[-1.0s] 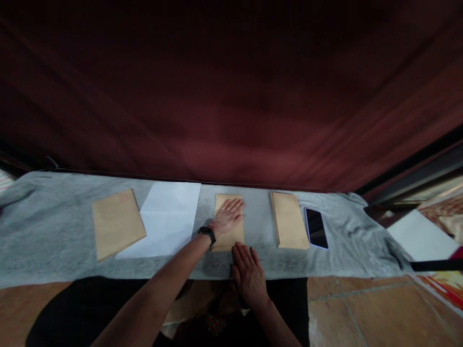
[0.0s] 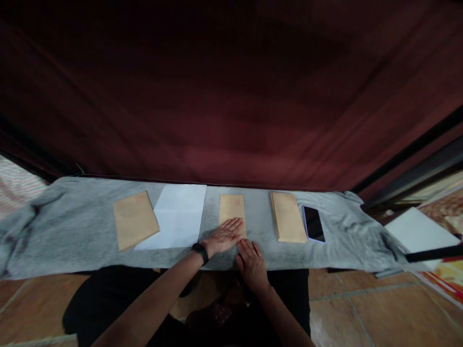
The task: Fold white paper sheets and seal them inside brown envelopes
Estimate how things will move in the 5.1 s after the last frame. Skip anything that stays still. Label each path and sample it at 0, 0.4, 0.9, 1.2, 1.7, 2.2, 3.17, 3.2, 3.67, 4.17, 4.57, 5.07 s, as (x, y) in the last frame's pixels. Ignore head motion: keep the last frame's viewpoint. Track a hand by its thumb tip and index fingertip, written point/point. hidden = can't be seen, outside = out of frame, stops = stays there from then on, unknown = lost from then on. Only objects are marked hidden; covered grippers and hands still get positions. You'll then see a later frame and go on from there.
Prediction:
brown envelope: (232, 218) (232, 218) (232, 218) (232, 218) (232, 218) (232, 218) (232, 218) (232, 218) (232, 218) (234, 216) (236, 215) (246, 222)
left hand: (241, 237)/(243, 224) (238, 261)/(239, 240) (239, 263)/(238, 242) (240, 264)/(239, 238) (241, 267)/(241, 241) (241, 266)/(241, 242) (229, 260)/(226, 239) (228, 260)/(226, 239) (235, 257)/(238, 243) unknown
right hand: (239, 256)/(236, 242) (241, 254)/(237, 240) (227, 225)/(228, 212) (232, 213)/(239, 202) (223, 216)/(221, 206) (225, 216)/(223, 207) (235, 259)/(240, 242) (235, 259)/(240, 242) (237, 259)/(238, 243) (233, 258)/(239, 241) (240, 247)/(241, 235) (246, 241)/(238, 247)

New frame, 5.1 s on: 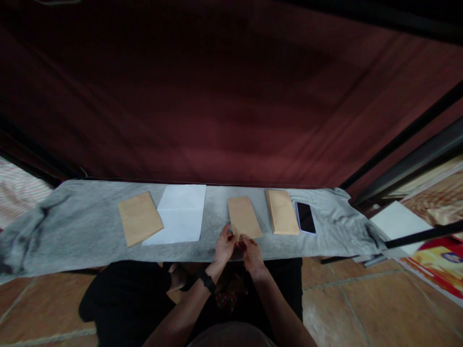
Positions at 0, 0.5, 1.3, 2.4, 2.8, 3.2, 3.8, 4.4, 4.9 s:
left hand: (237, 234)/(234, 224) (225, 239)/(226, 229) (247, 209)/(247, 200) (246, 246)/(248, 229) (239, 261)/(241, 239) stops
right hand: (244, 234)/(237, 240) (241, 250)/(238, 238) (240, 254)/(237, 238) (243, 254)/(240, 242) (247, 251)/(245, 237) (234, 230)/(232, 219) (229, 219)/(226, 209) (234, 211)/(240, 201) (242, 244)/(241, 231)

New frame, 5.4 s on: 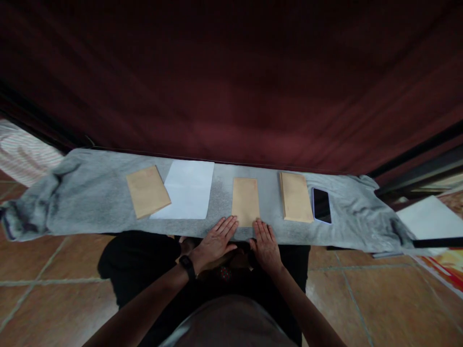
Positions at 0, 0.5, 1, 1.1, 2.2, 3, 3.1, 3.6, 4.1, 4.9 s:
left hand: (236, 247)/(239, 226) (250, 250)/(249, 225) (242, 243)/(240, 223) (244, 239)/(243, 221) (258, 196)/(259, 187) (255, 243)/(257, 223) (253, 246)/(254, 224) (248, 250)/(249, 225) (247, 239)/(249, 223) (247, 215)/(246, 220)
right hand: (251, 240)/(254, 223) (250, 242)/(249, 226) (256, 242)/(254, 225) (255, 242)/(254, 225) (255, 242)/(254, 223) (256, 243)/(255, 225) (256, 243)/(256, 225) (262, 235)/(258, 224) (259, 220)/(260, 219) (244, 230)/(240, 218)

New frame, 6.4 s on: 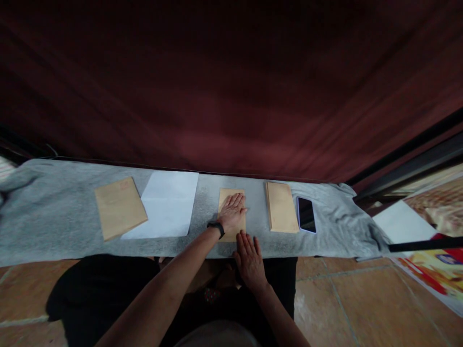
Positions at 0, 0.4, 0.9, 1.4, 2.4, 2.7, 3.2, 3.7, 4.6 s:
brown envelope: (232, 215) (232, 215) (232, 215) (232, 215) (245, 208) (244, 217) (258, 210) (279, 207) (237, 216)
left hand: (246, 210)/(245, 198) (245, 217)/(247, 205) (235, 256)/(235, 235) (224, 250)/(220, 232) (241, 235)/(235, 222) (243, 241)/(237, 230) (238, 238)/(235, 231) (238, 240)/(237, 235) (236, 243)/(243, 232)
right hand: (237, 253)/(237, 236) (237, 253)/(237, 236) (237, 255)/(238, 237) (234, 254)/(239, 237) (248, 232)/(243, 232) (250, 239)/(253, 244) (264, 236)/(266, 244) (282, 230)/(284, 238) (242, 240)/(240, 244)

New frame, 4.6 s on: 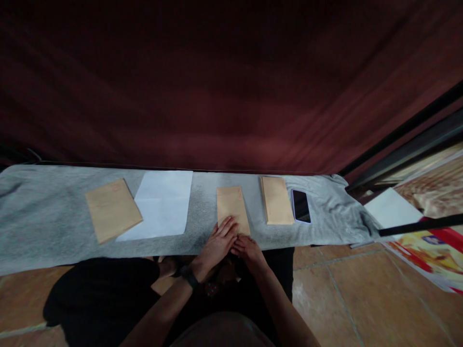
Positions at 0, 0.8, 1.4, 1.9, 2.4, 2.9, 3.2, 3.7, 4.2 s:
left hand: (233, 238)/(240, 227) (229, 244)/(236, 232) (231, 247)/(236, 234) (231, 248)/(236, 234) (230, 248)/(233, 239) (230, 253)/(238, 238) (230, 254)/(237, 237) (228, 250)/(230, 234) (238, 220)/(241, 206)
right hand: (239, 235)/(237, 238) (230, 213)/(227, 201) (230, 200)/(230, 187) (227, 201)/(226, 191) (221, 226)/(217, 215) (230, 205)/(230, 194) (230, 211)/(232, 199) (230, 241)/(229, 223) (227, 255)/(229, 233)

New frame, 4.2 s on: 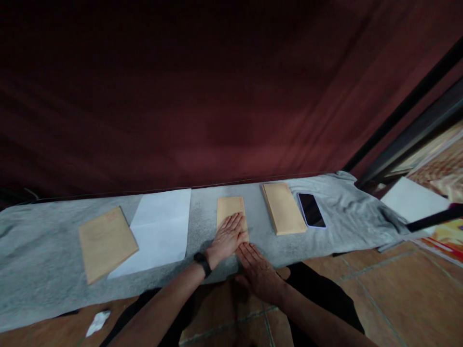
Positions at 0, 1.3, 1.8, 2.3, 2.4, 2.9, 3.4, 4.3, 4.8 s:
brown envelope: (232, 223) (232, 223) (227, 203) (228, 219) (229, 220) stops
left hand: (245, 234)/(245, 218) (233, 254)/(242, 243) (226, 227)/(229, 228) (222, 242)/(219, 247) (225, 243)/(223, 248) (227, 252)/(227, 261) (241, 214)/(242, 203) (243, 256)/(241, 236) (238, 283)/(233, 250)
right hand: (237, 279)/(236, 251) (254, 243)/(248, 244) (254, 230)/(248, 232) (249, 237)/(245, 229) (245, 243)/(237, 235) (230, 276)/(227, 251) (237, 276)/(227, 252) (242, 265)/(235, 250) (245, 269)/(242, 248)

